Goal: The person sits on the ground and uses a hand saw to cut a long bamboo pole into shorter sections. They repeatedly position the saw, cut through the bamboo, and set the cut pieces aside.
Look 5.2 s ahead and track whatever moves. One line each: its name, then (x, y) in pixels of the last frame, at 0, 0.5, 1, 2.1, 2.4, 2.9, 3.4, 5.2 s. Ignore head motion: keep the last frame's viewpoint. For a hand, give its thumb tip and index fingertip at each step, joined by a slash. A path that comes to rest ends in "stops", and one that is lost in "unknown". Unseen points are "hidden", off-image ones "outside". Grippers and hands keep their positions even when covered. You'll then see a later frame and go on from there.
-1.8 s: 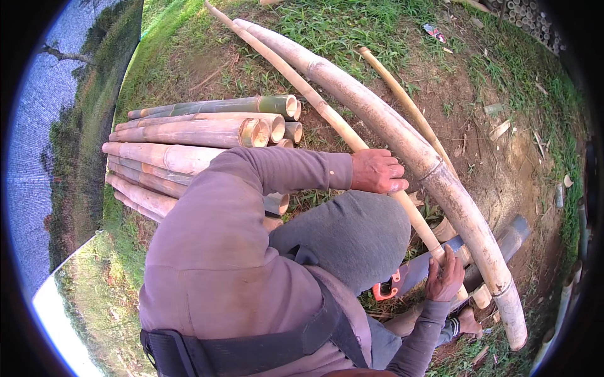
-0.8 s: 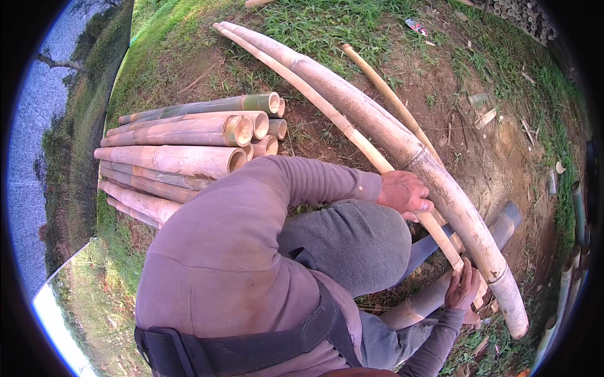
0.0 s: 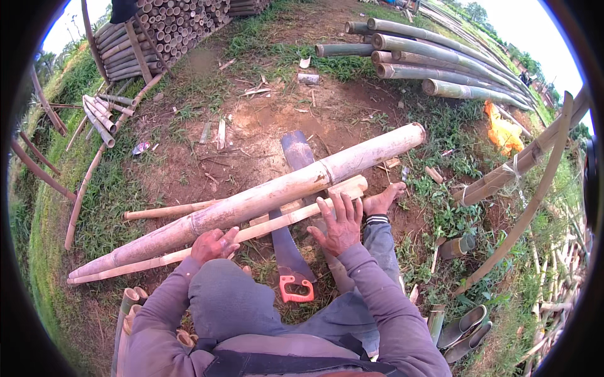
long thin split bamboo strip: (231, 239) (173, 240) (147, 244) (214, 224) (211, 238) (157, 266) (161, 264) (215, 215)
left hand: (234, 249)/(233, 230) (215, 236)/(214, 221) (213, 221)/(211, 213) (237, 227)/(234, 211) (236, 242)/(235, 222) (227, 253)/(223, 235) (231, 252)/(224, 234) (224, 224)/(220, 210)
right hand: (309, 229)/(316, 203) (299, 208)/(294, 193) (294, 187)/(289, 178) (297, 278)/(295, 265) (308, 222)/(315, 198) (307, 220)/(296, 203) (307, 217)/(296, 200) (295, 292)/(295, 283)

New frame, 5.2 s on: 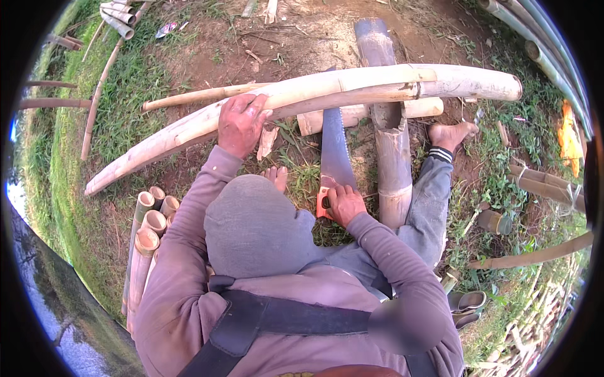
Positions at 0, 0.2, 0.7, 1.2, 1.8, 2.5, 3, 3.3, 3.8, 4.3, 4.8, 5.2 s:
long thick pale bamboo pole: (278, 106) (278, 106) (278, 106) (278, 106) (278, 106) (278, 106) (278, 106) (278, 106) (290, 114) (294, 112) (314, 114) (315, 113)
long thin split bamboo strip: (260, 97) (266, 86) (266, 83) (262, 83) (263, 87) (258, 90) (244, 135) (252, 144) (157, 172) stops
hand saw with orange handle: (336, 174) (334, 167) (377, 199) (471, 159) (458, 128) (456, 146) (452, 116) (453, 123) (448, 149) (455, 152) (451, 181) (455, 147)
left hand: (270, 111)/(270, 93) (265, 108)/(265, 90) (260, 104)/(261, 87) (260, 105)/(262, 87) (259, 108)/(264, 89) (260, 108)/(265, 90) (251, 147)/(252, 129) (255, 145)/(252, 124) (266, 137)/(267, 95) (273, 127)/(268, 95) (307, 136)/(305, 93) (308, 134)/(306, 92)
right hand: (331, 205)/(335, 194) (324, 206)/(327, 202) (389, 248)/(395, 236) (468, 205)/(482, 190) (461, 167)/(474, 153) (458, 188)/(472, 174) (453, 153)/(465, 142) (454, 161)/(467, 149) (445, 183)/(458, 172) (465, 185)/(470, 171) (457, 222)/(468, 205) (469, 188)/(473, 174)

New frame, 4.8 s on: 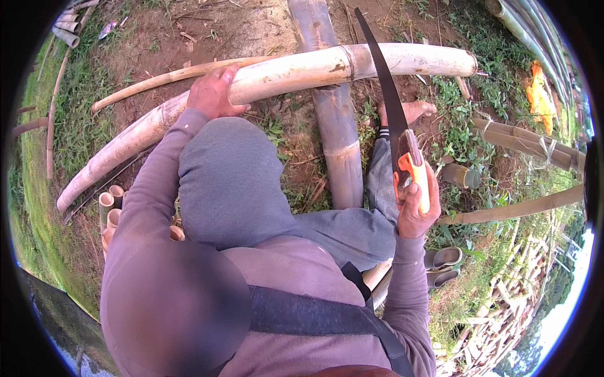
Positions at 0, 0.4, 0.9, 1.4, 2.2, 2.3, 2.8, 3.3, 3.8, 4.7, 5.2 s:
long thick pale bamboo pole: (245, 84) (246, 82) (185, 107) (194, 106) (216, 71) (230, 64) (227, 59) (225, 60) stops
hand saw with orange handle: (400, 132) (402, 96) (433, 35) (417, 31) (420, 37) (425, 45) (387, 125) (382, 119) (371, 174) (383, 121) (388, 102)
left hand: (244, 107)/(237, 65) (245, 105)/(238, 64) (142, 130)/(125, 144) (129, 133)/(141, 125) (114, 83)/(129, 79) (120, 69)/(129, 72) (291, 78)/(302, 39) stops
right hand: (413, 175)/(423, 156) (423, 138)/(426, 123) (422, 64)/(432, 47) (408, 55)/(411, 37) (403, 67)/(412, 47) (419, 75)/(434, 58) (378, 171)/(400, 160) (374, 166)/(394, 154) (367, 217)/(379, 198) (382, 170)/(395, 157) (387, 155)/(399, 144)

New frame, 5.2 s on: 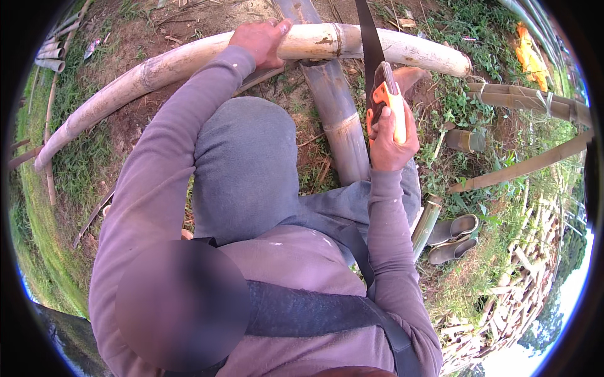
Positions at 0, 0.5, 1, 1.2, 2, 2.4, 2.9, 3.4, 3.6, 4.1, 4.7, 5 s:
long thick pale bamboo pole: (208, 51) (215, 54) (210, 50) (214, 50) (219, 47) (213, 44) (184, 36) (177, 39) (173, 47) (193, 38) (212, 36) (211, 35)
hand saw with orange handle: (377, 68) (378, 60) (378, 53) (385, 149) (380, 75) (380, 150) (378, 58) (390, 131) (374, 36) (378, 48) (376, 37) (380, 150)
right hand: (386, 119)/(396, 108) (385, 107)/(394, 95) (387, 97)/(395, 87) (391, 191)/(400, 175) (387, 119)/(398, 109) (383, 182)/(397, 165) (390, 106)/(402, 95) (402, 176)/(404, 174) (392, 75)/(394, 80) (391, 94)/(393, 99) (385, 79)/(388, 85) (382, 190)/(386, 189)

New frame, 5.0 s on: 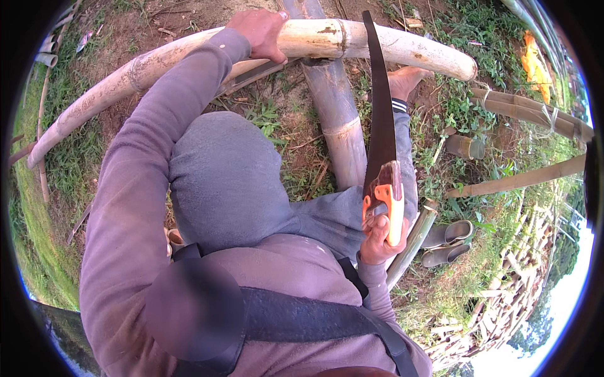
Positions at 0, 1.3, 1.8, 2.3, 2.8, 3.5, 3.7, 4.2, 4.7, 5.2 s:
hand saw with orange handle: (383, 160) (374, 48) (374, 48) (374, 48) (374, 48) (374, 48) (374, 48) (373, 49) (385, 35) (384, 53)
left hand: (278, 56)/(281, 21) (247, 70)/(256, 52) unknown
right hand: (382, 202)/(386, 200) (436, 161)/(460, 153) unknown

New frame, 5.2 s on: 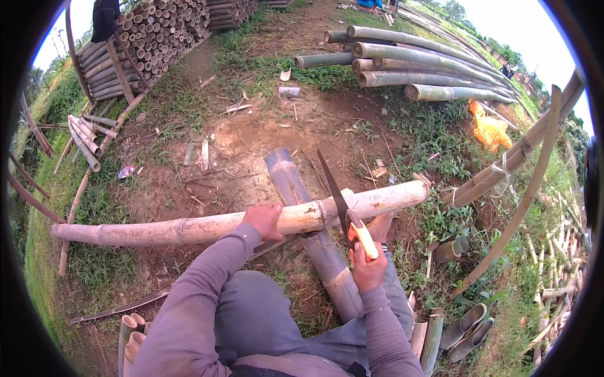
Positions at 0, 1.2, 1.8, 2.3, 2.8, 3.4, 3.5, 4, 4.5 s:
hand saw with orange handle: (346, 215) (342, 222) (342, 214) (342, 209) (346, 225) (341, 211) (340, 217) (341, 217) (342, 200)
left hand: (279, 239)/(272, 211) (286, 241)/(280, 213) (285, 237)/(279, 210) (285, 237)/(281, 209) (284, 238)/(280, 209) (284, 238)/(280, 209) (282, 237)/(278, 208) (284, 236)/(280, 206) (292, 236)/(287, 207)
right hand: (355, 252)/(359, 255) (359, 280)/(365, 267) (354, 248)/(360, 236) (354, 245)/(362, 231) (359, 264)/(365, 251) (353, 243)/(360, 231) (352, 248)/(358, 235) (353, 249)/(360, 237) (359, 215)/(364, 206)

